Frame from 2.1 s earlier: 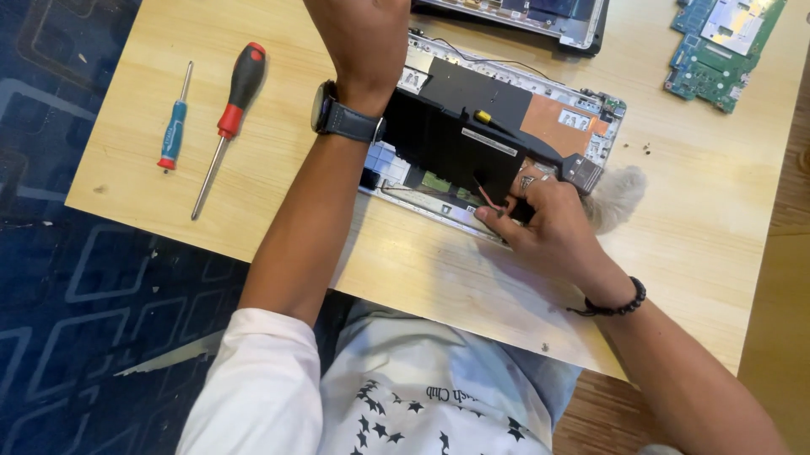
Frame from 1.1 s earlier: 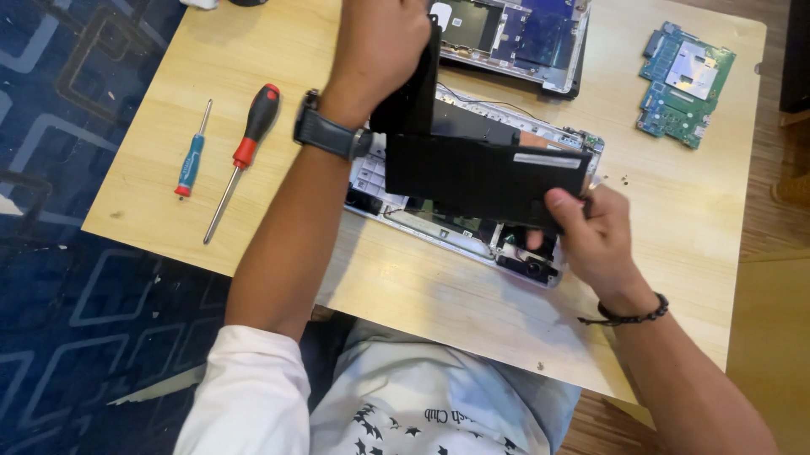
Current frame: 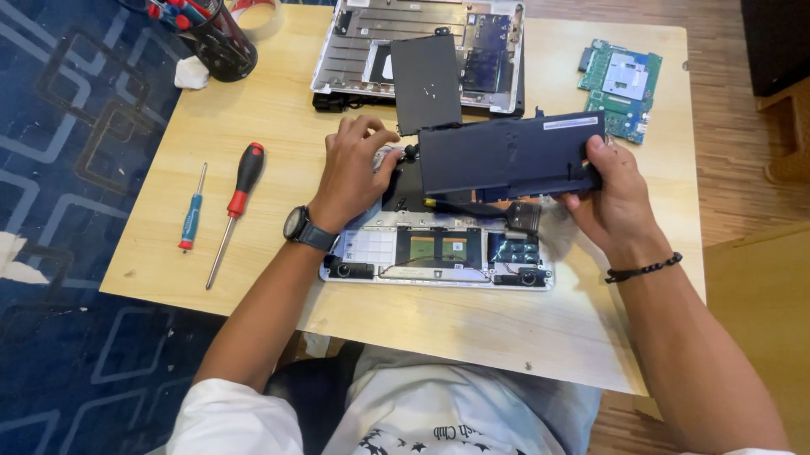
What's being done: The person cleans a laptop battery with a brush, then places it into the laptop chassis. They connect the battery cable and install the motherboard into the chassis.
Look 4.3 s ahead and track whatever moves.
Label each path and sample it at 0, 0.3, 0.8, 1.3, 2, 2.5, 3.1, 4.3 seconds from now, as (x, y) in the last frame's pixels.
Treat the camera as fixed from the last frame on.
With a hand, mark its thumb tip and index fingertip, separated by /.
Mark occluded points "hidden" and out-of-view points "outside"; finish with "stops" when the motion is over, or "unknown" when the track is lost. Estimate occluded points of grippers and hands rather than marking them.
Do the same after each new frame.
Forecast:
black L-shaped laptop battery: (487, 154) (466, 160) (432, 145) (464, 176) (460, 176) (470, 169) (476, 176) (459, 168)
fluffy dusting brush with black handle: (509, 215) (509, 215) (514, 223) (514, 240) (537, 195) (611, 154) (644, 154) (584, 164)
black-handled screwdriver: (395, 155) (380, 172) stops
left hand: (398, 153)/(400, 149) (378, 103)/(462, 92) (383, 115)/(412, 119) (446, 165)/(459, 156) (442, 160)/(468, 145) (446, 154)/(472, 139) (452, 162)/(477, 145) (426, 153)/(460, 133)
right hand: (592, 136)/(579, 160) (564, 149)/(550, 173) (504, 243)/(510, 211) (502, 233)/(508, 210) (521, 189)/(520, 177) (590, 149)/(597, 131) (610, 146)/(628, 125) (567, 159)/(571, 138)

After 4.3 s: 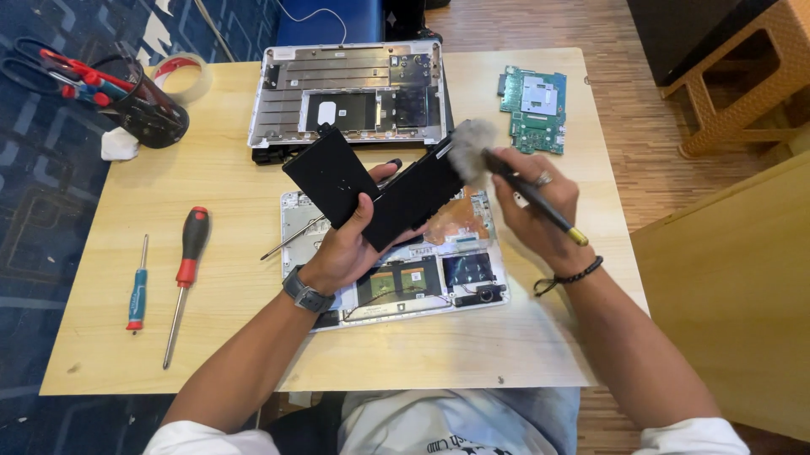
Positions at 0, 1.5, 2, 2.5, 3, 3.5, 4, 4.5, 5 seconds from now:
black L-shaped laptop battery: (399, 200) (392, 176) (389, 173) (397, 173) (392, 175) (395, 179) (388, 181) (390, 185) (394, 206)
fluffy dusting brush with black handle: (513, 179) (465, 238) (500, 199) (553, 168) (509, 196) (533, 182) (466, 235) (436, 266) (457, 234)
left hand: (364, 191)/(395, 167) (367, 185)/(362, 169) (359, 182)/(358, 164) (363, 180)/(365, 160) (357, 175)/(363, 155) (359, 179)/(364, 164) (367, 188)/(366, 173) (384, 202)/(378, 174) (398, 214)/(393, 165)
right hand: (498, 176)/(497, 157) (450, 243)/(437, 241) (478, 200)/(469, 198) (524, 163)/(518, 158) (495, 192)/(489, 183) (519, 173)/(521, 143) (452, 224)/(437, 207) (426, 252)/(405, 242) (450, 224)/(429, 209)

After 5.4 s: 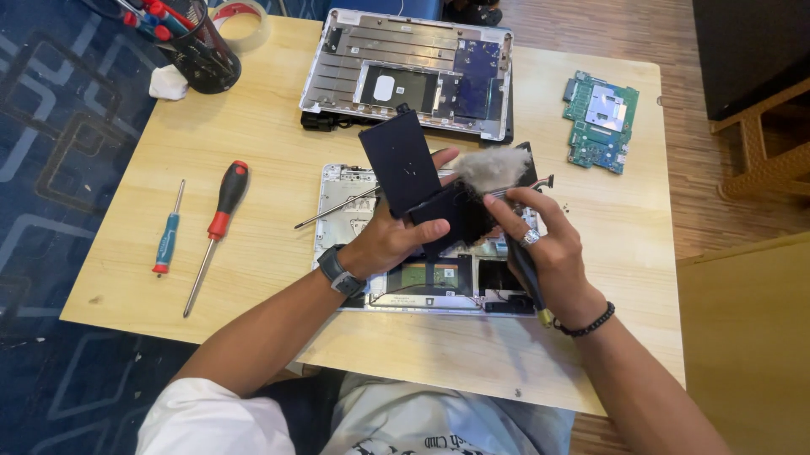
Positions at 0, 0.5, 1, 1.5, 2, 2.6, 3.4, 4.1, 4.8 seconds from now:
black L-shaped laptop battery: (445, 205) (449, 201) (453, 208) (454, 218) (459, 214) (455, 204) (448, 200) (415, 163) (404, 176)
fluffy dusting brush with black handle: (511, 230) (449, 236) (451, 224) (481, 194) (540, 165) (489, 190) (516, 171) (446, 214) (507, 166)
left hand: (448, 224)/(447, 148) (416, 198)/(447, 146) (442, 218)/(455, 160) (453, 228)/(457, 174) (441, 227)/(448, 180) (448, 217)/(456, 194) (434, 203)/(438, 186) (343, 162)/(366, 141) (347, 161)/(372, 144)
right hand: (511, 230)/(492, 200) (429, 290)/(438, 250) (466, 239)/(461, 204) (493, 224)/(481, 197) (545, 197)/(544, 166) (508, 221)/(500, 195) (528, 204)/(526, 168) (470, 234)/(454, 205) (521, 201)/(514, 163)

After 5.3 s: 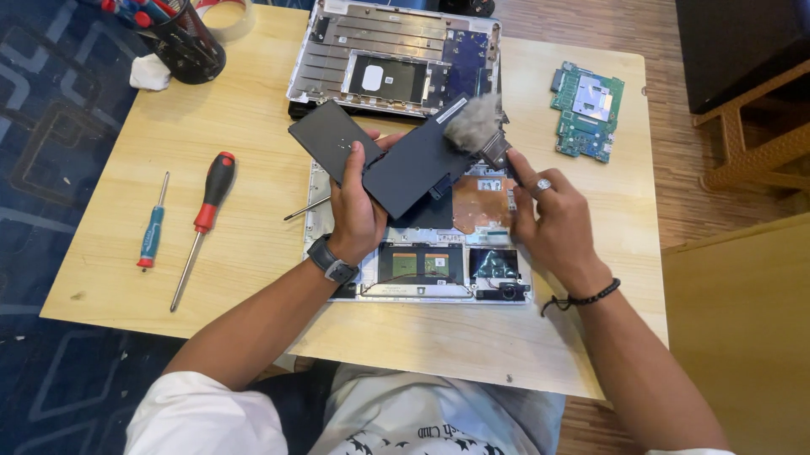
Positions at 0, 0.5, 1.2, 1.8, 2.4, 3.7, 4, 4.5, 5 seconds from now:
black L-shaped laptop battery: (405, 167) (405, 167) (419, 161) (423, 154) (423, 154) (413, 152) (408, 158) (421, 160) (425, 167)
fluffy dusting brush with black handle: (502, 155) (507, 156) (503, 163) (495, 181) (482, 200) (530, 224) (505, 200) (519, 150) (501, 169)
left hand: (354, 147)/(374, 135) (352, 145)/(376, 135) (383, 156)/(389, 144) (392, 160)/(393, 140) (391, 162)/(394, 140) (388, 164)/(394, 122) (383, 168)/(395, 125) (416, 192)/(416, 122) (435, 218)/(413, 127)
right hand: (513, 194)/(503, 162) (521, 189)/(510, 159) (521, 197)/(510, 164) (523, 203)/(521, 181) (503, 216)/(502, 199) (517, 210)/(526, 216) (500, 201)/(516, 204) (531, 187)/(528, 172) (518, 191)/(516, 168)

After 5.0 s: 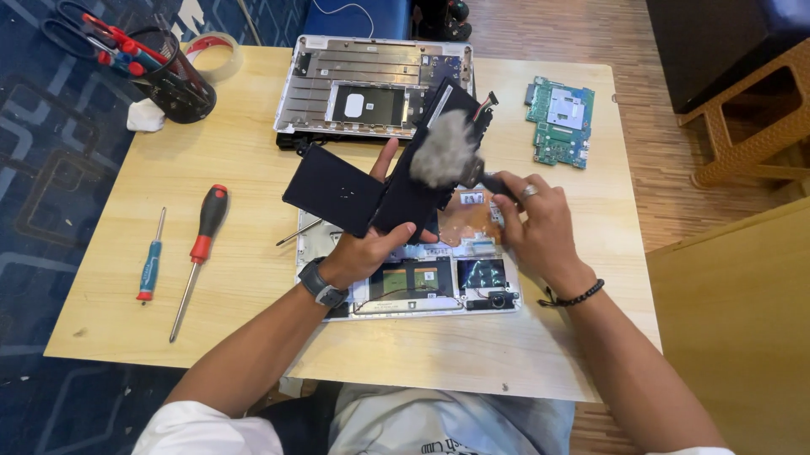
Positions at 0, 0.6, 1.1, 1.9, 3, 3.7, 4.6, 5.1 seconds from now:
black L-shaped laptop battery: (405, 179) (406, 184) (406, 184) (405, 185) (406, 189) (404, 189) (406, 193) (406, 200)
fluffy dusting brush with black handle: (481, 177) (476, 172) (476, 178) (476, 181) (484, 162) (457, 199) (499, 165) (497, 165)
left hand: (418, 227)/(391, 143) (421, 230)/(393, 145) (415, 230)/(394, 146) (415, 231)/(399, 150) (407, 225)/(396, 150) (401, 222)/(393, 149) (400, 226)/(395, 151) (410, 224)/(401, 152)
right hand: (499, 196)/(495, 176) (516, 193)/(500, 164) (509, 198)/(496, 177) (504, 203)/(495, 180) (513, 194)/(505, 171) (495, 211)/(485, 185) (527, 187)/(519, 165) (522, 192)/(513, 173)

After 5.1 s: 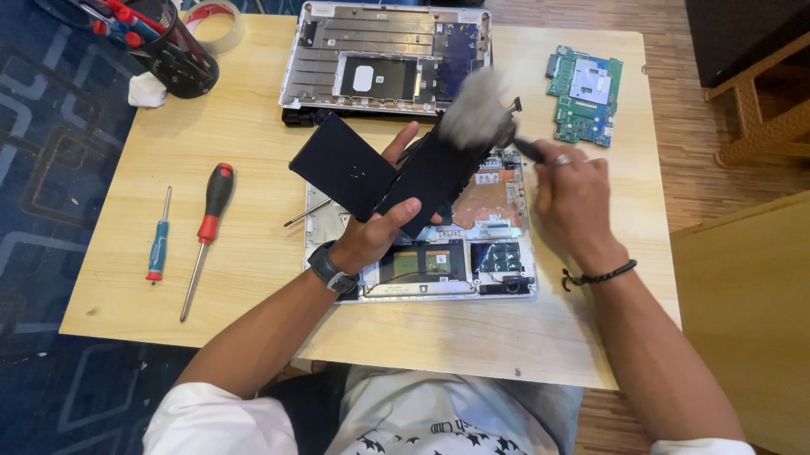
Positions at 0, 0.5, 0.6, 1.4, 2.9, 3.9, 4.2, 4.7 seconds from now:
black L-shaped laptop battery: (418, 177) (420, 167) (414, 159) (416, 232) (411, 240) (396, 244) (398, 246) (401, 251)
fluffy dusting brush with black handle: (514, 139) (562, 111) (555, 111) (554, 125) stops
black-handled screwdriver: (351, 188) (351, 188) (351, 188) (351, 188) (301, 137) (317, 156) (314, 170) (315, 176)
left hand: (421, 203)/(412, 124) (421, 187)/(431, 146) (414, 179)/(421, 134) (384, 208)/(406, 169) (328, 133)/(323, 113) (367, 172)/(336, 152) (371, 187)/(350, 159) (363, 189)/(360, 159)
right hand: (540, 168)/(531, 148) (587, 152)/(586, 137) (584, 153)/(582, 137) (494, 262)/(479, 185) (460, 286)/(456, 208) (454, 284)/(439, 228) (458, 284)/(444, 229) (464, 289)/(449, 224)

